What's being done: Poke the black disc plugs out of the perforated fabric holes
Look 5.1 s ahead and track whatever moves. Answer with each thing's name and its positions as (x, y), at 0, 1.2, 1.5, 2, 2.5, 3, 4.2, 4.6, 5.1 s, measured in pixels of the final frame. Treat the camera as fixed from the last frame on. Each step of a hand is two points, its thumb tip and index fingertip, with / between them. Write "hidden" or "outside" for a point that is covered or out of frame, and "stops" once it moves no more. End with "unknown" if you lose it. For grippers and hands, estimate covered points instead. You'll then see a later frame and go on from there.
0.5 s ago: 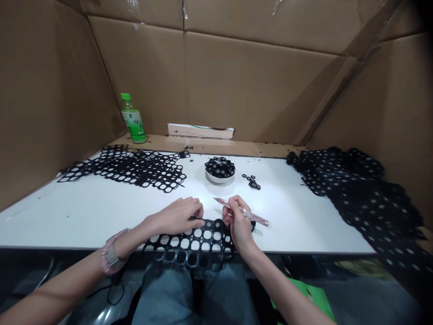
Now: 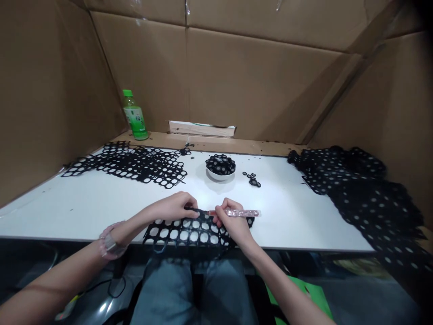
pink pen-shaped craft knife: (237, 213) (247, 214) (252, 214) (243, 218) (240, 219) (250, 218) (245, 220) (239, 221) (254, 217)
left hand: (201, 216)/(193, 219) (201, 212)/(196, 216) (208, 223)/(203, 223) (208, 214)/(197, 220) (205, 214)/(200, 220) (202, 213)/(195, 219) (210, 216)/(203, 221) (210, 217)/(206, 221) (220, 213)/(212, 220)
right hand: (214, 206)/(222, 214) (227, 200)/(234, 211) (236, 195)/(235, 202) (217, 212)/(227, 218) (214, 212)/(223, 218) (223, 209)/(233, 217) (220, 211)/(227, 218) (216, 214)/(223, 222) (230, 206)/(238, 215)

